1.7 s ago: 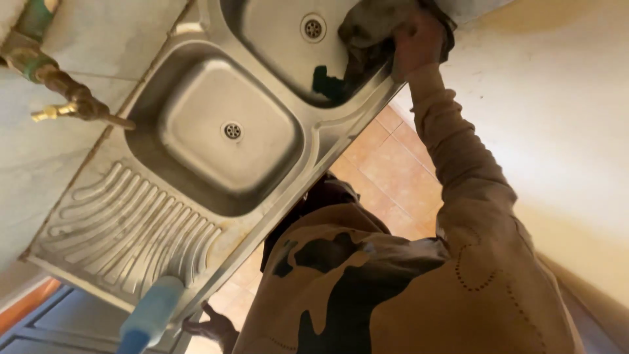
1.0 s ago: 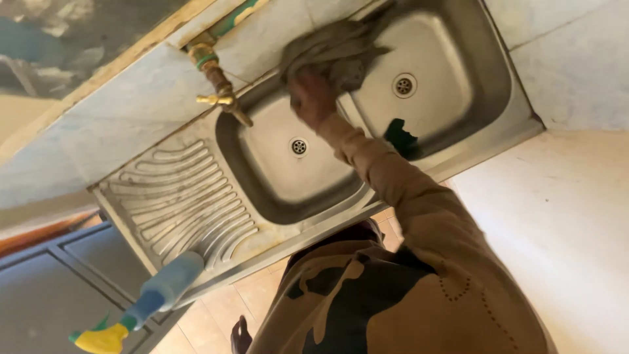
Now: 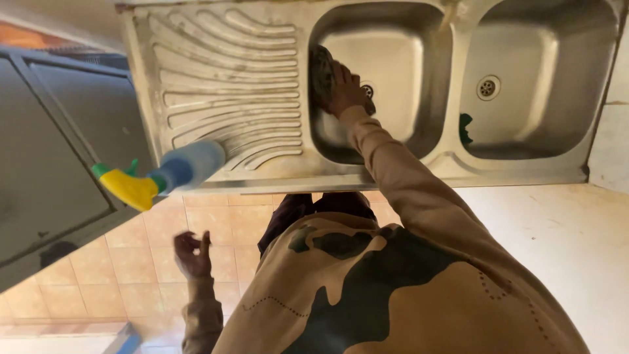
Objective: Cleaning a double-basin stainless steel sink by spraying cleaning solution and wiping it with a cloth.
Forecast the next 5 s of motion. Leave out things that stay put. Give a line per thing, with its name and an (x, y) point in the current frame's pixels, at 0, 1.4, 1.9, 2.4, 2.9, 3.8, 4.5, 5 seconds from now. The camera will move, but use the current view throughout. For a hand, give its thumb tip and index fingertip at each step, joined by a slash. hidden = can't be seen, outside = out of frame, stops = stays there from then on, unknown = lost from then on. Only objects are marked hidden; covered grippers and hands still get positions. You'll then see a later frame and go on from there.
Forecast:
dark grey cloth: (324, 79) (269, 120) (190, 61) (344, 157) (398, 171) (397, 139) (367, 118) (367, 118)
blue spray bottle with yellow trigger head: (175, 172) (162, 198) (183, 250) (209, 217) (263, 214) (329, 242) (435, 256) (479, 287)
left hand: (207, 232)/(194, 236) (169, 221)/(133, 192) (167, 275)/(160, 243) (197, 229)/(203, 206) (268, 237)/(278, 211) (349, 269)/(340, 241) (400, 287)/(419, 244) (442, 319)/(459, 278)
right hand: (319, 103)/(336, 60) (236, 163)/(248, 122) (163, 111)/(144, 69) (335, 196)/(346, 156) (406, 213)/(417, 185) (367, 194)/(382, 174) (493, 270)/(480, 272) (562, 309)/(540, 306)

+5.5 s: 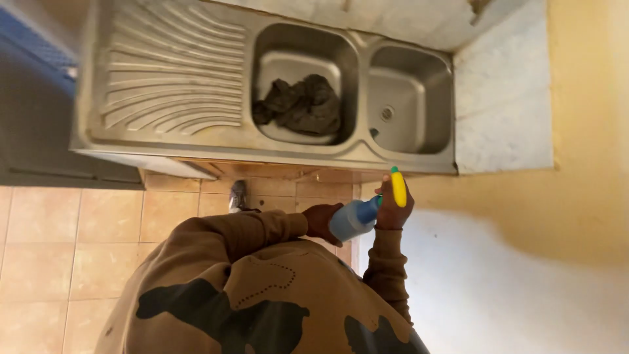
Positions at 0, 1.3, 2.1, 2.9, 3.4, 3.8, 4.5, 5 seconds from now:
blue spray bottle with yellow trigger head: (362, 214) (216, 161) (319, 261) (281, 247) (224, 254) (240, 264) (248, 276) (217, 314)
wooden cabinet door: (342, 176) (342, 176) (342, 176) (342, 176) (366, 181) (384, 212) (327, 250) (327, 250)
wooden cabinet door: (246, 170) (246, 170) (246, 170) (246, 170) (246, 170) (246, 170) (253, 167) (240, 184)
left hand: (340, 248)/(344, 212) (251, 187)/(251, 169) (316, 297)/(312, 272) (285, 281)/(278, 246) (241, 282)/(222, 258) (256, 295)/(238, 267) (256, 304)/(245, 274) (236, 342)/(221, 311)
right hand: (385, 175)/(383, 181) (155, 126)/(171, 128) (320, 221)/(322, 224) (336, 197)/(342, 188) (312, 186)/(313, 185) (330, 234)/(335, 230) (306, 203)/(319, 189) (298, 209)/(312, 203)

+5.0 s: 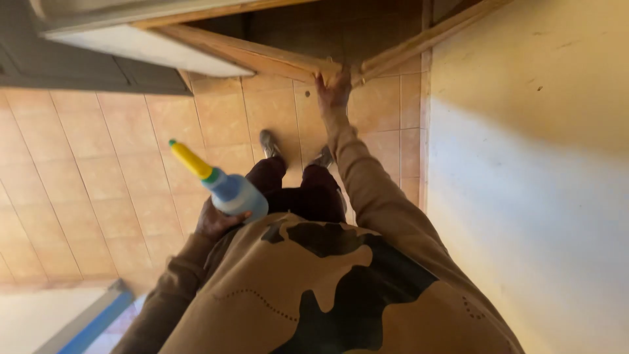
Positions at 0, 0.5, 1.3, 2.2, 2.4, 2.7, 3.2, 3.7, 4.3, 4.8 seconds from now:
blue spray bottle with yellow trigger head: (229, 190) (207, 217) (212, 212) (179, 205) (221, 208) (267, 186) (376, 103) (446, 9) outside outside
wooden cabinet door: (251, 54) (224, 114) (235, 99) stops
left hand: (250, 215)/(236, 188) (222, 248)/(218, 215) (224, 244)/(224, 202) (201, 233)/(186, 186) (221, 241)/(216, 192) (249, 232)/(257, 183) (361, 156)/(355, 116) (433, 68)/(427, 28) outside (373, 9)/outside
right hand: (315, 69)/(336, 60) (236, 198)/(238, 180) (175, 180)/(184, 168) (123, 170)/(152, 155) (202, 159)/(222, 156) (277, 130)/(291, 127) (387, 15)/(395, 27) outside outside outside

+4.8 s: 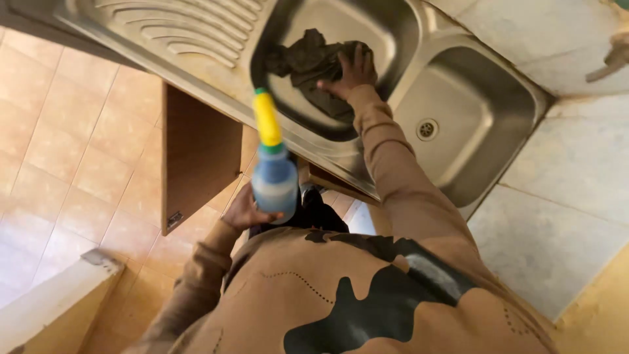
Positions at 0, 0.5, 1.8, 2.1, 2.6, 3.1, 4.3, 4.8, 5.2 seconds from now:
dark grey cloth: (316, 69) (250, 81) (450, 55) (480, 137) (385, 70) (293, 80) outside outside (359, 129)
blue spray bottle with yellow trigger head: (274, 175) (204, 175) (204, 156) (262, 156) (238, 156) (194, 182) (126, 209) (125, 85) (187, 33)
left hand: (282, 217)/(276, 175) (230, 215)/(213, 185) (228, 195)/(209, 165) (275, 197)/(260, 159) (250, 194)/(238, 159) (220, 218)/(202, 192) (152, 229)/(135, 204) (150, 115)/(122, 71) (226, 73)/(189, 36)
right hand: (321, 87)/(338, 56) (257, 127)/(256, 99) (482, 75)/(511, 57) (472, 164)/(490, 155) (405, 74)/(414, 66) (302, 100)/(297, 77) (122, 44)/(98, 9) outside (361, 174)/(381, 161)

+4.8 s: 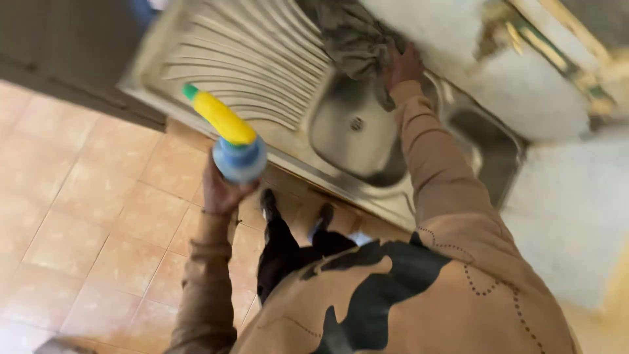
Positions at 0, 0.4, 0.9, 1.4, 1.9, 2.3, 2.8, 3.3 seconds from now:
dark grey cloth: (352, 37) (391, 173) (472, 162) (434, 188) (422, 174) (437, 173) (445, 187) (445, 187)
blue spray bottle with yellow trigger head: (236, 152) (277, 102) (272, 116) (297, 123) (297, 123) (297, 123) (297, 123) hidden
wooden cabinet door: (360, 216) (360, 216) (360, 216) (360, 216) (360, 216) (360, 216) (352, 218) (378, 250)
wooden cabinet door: (229, 211) (229, 211) (229, 211) (229, 211) (247, 209) (249, 195) (215, 199) (176, 221)
left hand: (258, 179)/(226, 139) (304, 134)/(276, 105) (301, 133)/(267, 115) (232, 229)/(206, 226) (244, 239)/(219, 238) (257, 235)/(246, 232) (202, 244)/(190, 241) (140, 276)/(115, 264)
right hand: (389, 63)/(393, 44) (405, 213)/(414, 199) (458, 163)/(475, 150) (447, 191)/(456, 195) (438, 175)/(444, 170) (435, 181)/(441, 173) (343, 238)/(346, 231) (322, 298)/(329, 283)

